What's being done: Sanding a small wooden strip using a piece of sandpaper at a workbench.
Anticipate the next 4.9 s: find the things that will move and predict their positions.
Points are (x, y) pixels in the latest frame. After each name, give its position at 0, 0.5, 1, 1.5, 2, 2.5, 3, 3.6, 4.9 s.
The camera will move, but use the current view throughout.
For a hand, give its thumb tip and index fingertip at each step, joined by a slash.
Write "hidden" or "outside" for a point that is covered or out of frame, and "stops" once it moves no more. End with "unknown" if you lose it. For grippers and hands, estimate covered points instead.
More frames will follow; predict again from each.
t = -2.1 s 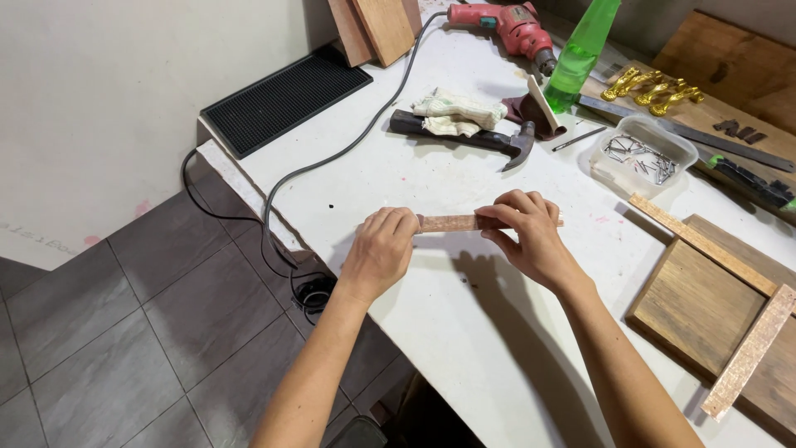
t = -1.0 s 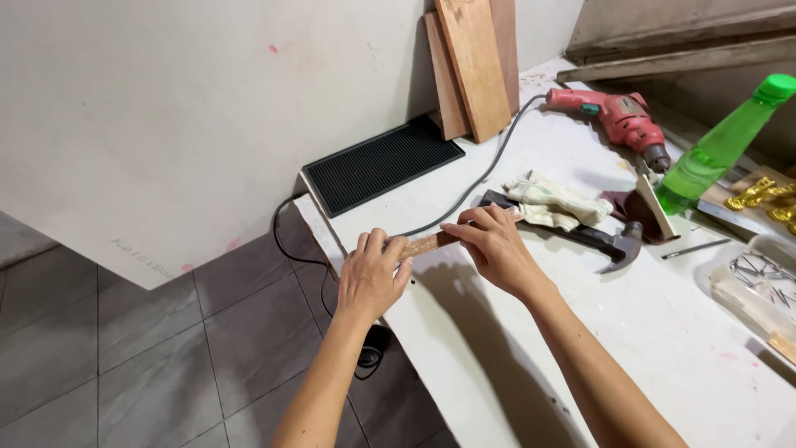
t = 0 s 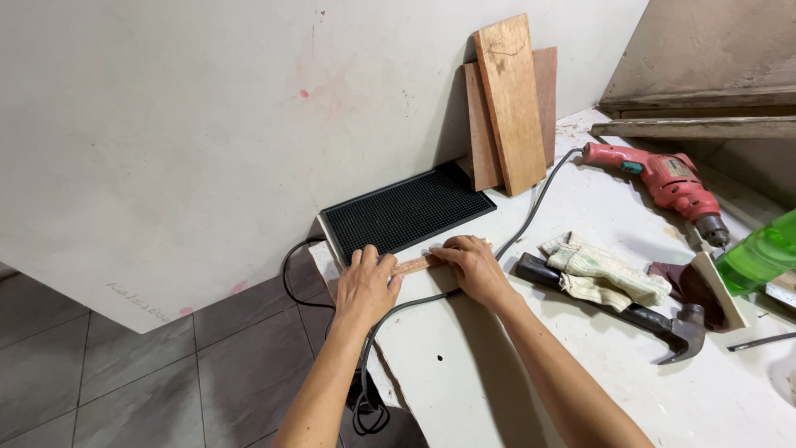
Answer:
short reddish wooden strip: (418, 264) (434, 261) (434, 261) (434, 261) (434, 261) hidden hidden hidden hidden
left hand: (400, 277)/(392, 264) (461, 292)/(457, 265) (619, 373)/(633, 344) outside outside outside outside unknown
right hand: (454, 263)/(431, 250) (498, 286)/(479, 258) (645, 376)/(644, 336) outside outside outside outside unknown

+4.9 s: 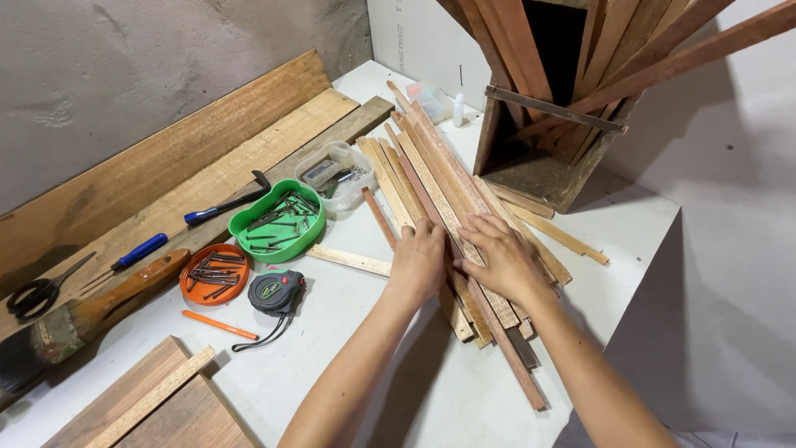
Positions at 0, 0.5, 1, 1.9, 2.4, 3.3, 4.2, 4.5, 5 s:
long pale wooden strip: hidden hidden hidden hidden hidden hidden (470, 172) (472, 184) (404, 190)
pile of wooden strips: (450, 212) (452, 219) (460, 216) (462, 221) (460, 224) (461, 226) stops
left hand: (439, 260)/(437, 231) (428, 243)/(425, 225) (460, 224)/(449, 195) (444, 261)/(466, 224) (423, 255)/(437, 235) (435, 251)/(438, 247) (425, 237)/(435, 221) (418, 242)/(434, 224) (420, 237)/(431, 190)
right hand: (460, 265)/(462, 229) (491, 247)/(483, 215) (486, 238)/(482, 208) (480, 262)/(488, 204) (503, 243)/(512, 197) (504, 245)/(493, 226) (497, 260)/(507, 251) (515, 227)/(519, 212) (476, 240)/(467, 223)

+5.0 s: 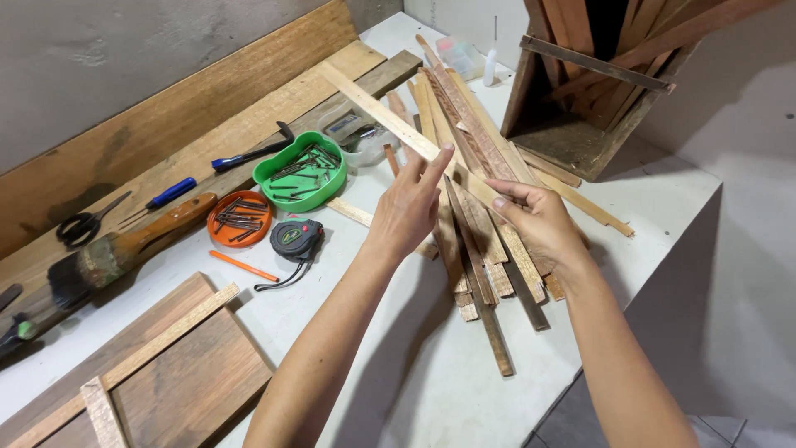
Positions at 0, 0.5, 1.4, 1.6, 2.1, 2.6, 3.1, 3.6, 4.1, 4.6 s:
long pale wooden strip: (420, 144) (278, 255) outside (183, 436) (287, 329) (294, 318) (292, 329) (292, 329) (292, 329) (307, 308)
maroon sandpaper piece with grey back: hidden outside outside outside outside outside outside (290, 403) (326, 293) (343, 279)
left hand: (434, 195)/(449, 144) (324, 267)/(323, 263) (229, 427)/(220, 411) (255, 406)/(256, 384) (335, 325)/(340, 304) (339, 311)/(345, 284) (239, 423)/(235, 406) outside/(231, 437) (280, 326)/(285, 292) (313, 309)/(305, 274)
right hand: (492, 202)/(484, 184) (393, 267)/(376, 251) (285, 398)/(269, 370) (318, 376)/(301, 352) (392, 308)/(373, 289) (393, 301)/(374, 281) outside/(260, 414) (265, 425)/(268, 410) (324, 302)/(322, 288) (337, 299)/(332, 257)

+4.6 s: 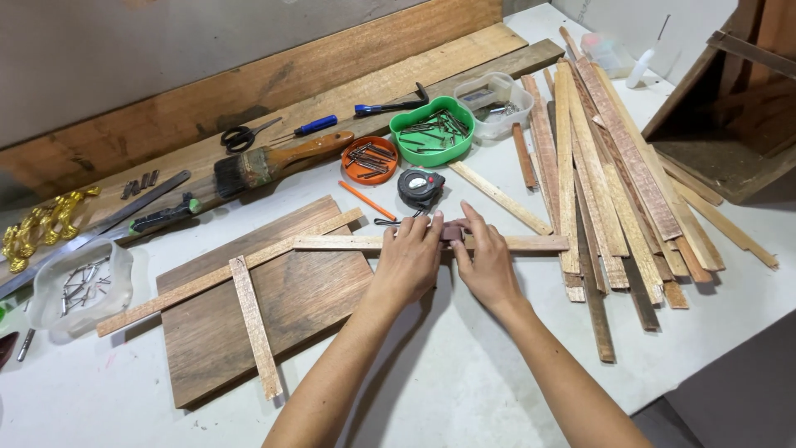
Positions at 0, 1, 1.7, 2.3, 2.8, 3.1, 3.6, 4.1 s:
maroon sandpaper piece with grey back: (451, 233) (413, 243) (371, 244) (354, 245) (330, 250) (391, 248) (346, 248) (318, 250)
left hand: (434, 246)/(436, 212) (388, 252)/(402, 236) (356, 257)/(361, 243) (341, 258)/(349, 247) (314, 260)/(333, 246) (380, 264)/(387, 245) (330, 264)/(342, 247) (306, 259)/(317, 248)
right hand: (457, 242)/(465, 203) (445, 252)/(425, 233) (427, 251)/(428, 243) (423, 247)/(427, 244) (433, 257)/(414, 236) stops

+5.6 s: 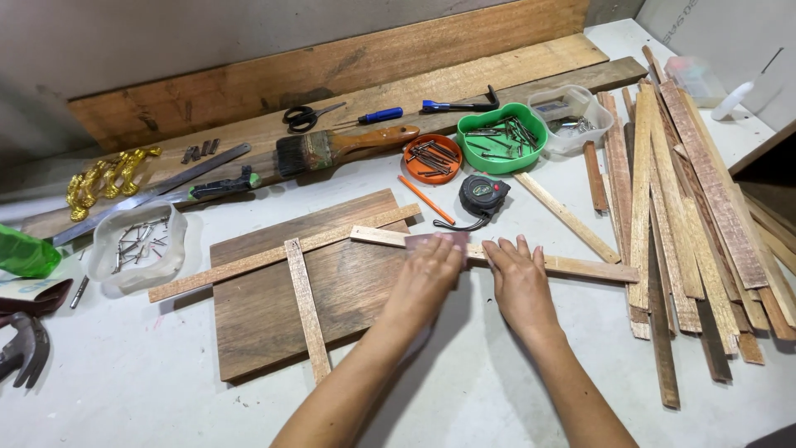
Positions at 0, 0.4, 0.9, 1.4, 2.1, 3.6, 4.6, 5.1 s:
long pale wooden strip: (493, 254) (490, 254) (492, 253) (490, 250) (441, 249) (450, 251) (437, 252) (440, 251)
maroon sandpaper piece with grey back: (438, 248) (455, 250) (477, 258) (468, 254) (444, 256) (567, 253) (494, 255) (507, 254)
left hand: (437, 265)/(449, 246) (452, 262)/(467, 248) (475, 261)/(490, 240) (441, 257)/(457, 234) (413, 265)/(413, 242) (436, 253)/(442, 251) (447, 255)/(449, 253) (446, 256)/(451, 252)
right hand: (493, 262)/(486, 244) (495, 262)/(490, 244) (479, 286)/(488, 221) (496, 264)/(478, 235) (467, 274)/(440, 238) (551, 271)/(546, 234) (479, 274)/(473, 238) (492, 273)/(487, 237)

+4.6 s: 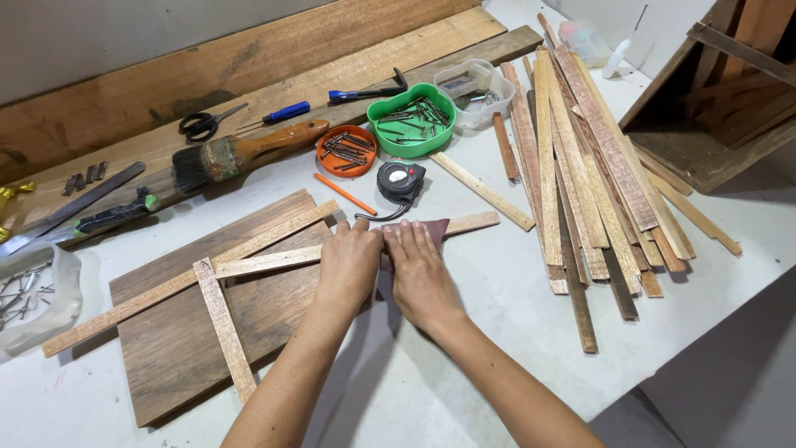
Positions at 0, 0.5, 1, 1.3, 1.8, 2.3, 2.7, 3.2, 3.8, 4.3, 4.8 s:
long pale wooden strip: (358, 245) (361, 244) (370, 244) (373, 243) (370, 243) (374, 247) (398, 237) (415, 240) stops
maroon sandpaper piece with grey back: (415, 239) (427, 235) (500, 222) (449, 233) (456, 233) (502, 229) (465, 229) (515, 229) (528, 225) (487, 230) (460, 234)
left hand: (368, 247)/(370, 245) (368, 248)/(372, 243) (374, 239)/(377, 241) (376, 239)/(383, 238) (373, 239)/(380, 239) (375, 240)/(381, 237) (392, 242)/(402, 240) (414, 240)/(424, 242) (409, 239)/(417, 241) stops
right hand: (404, 260)/(393, 225) (416, 257)/(407, 222) (477, 240)/(474, 207) (434, 255)/(426, 218) (434, 254)/(428, 217) (478, 245)/(476, 211) (443, 255)/(438, 216) (491, 248)/(480, 214) (497, 239)/(494, 209) (463, 249)/(454, 218) (441, 254)/(431, 221)

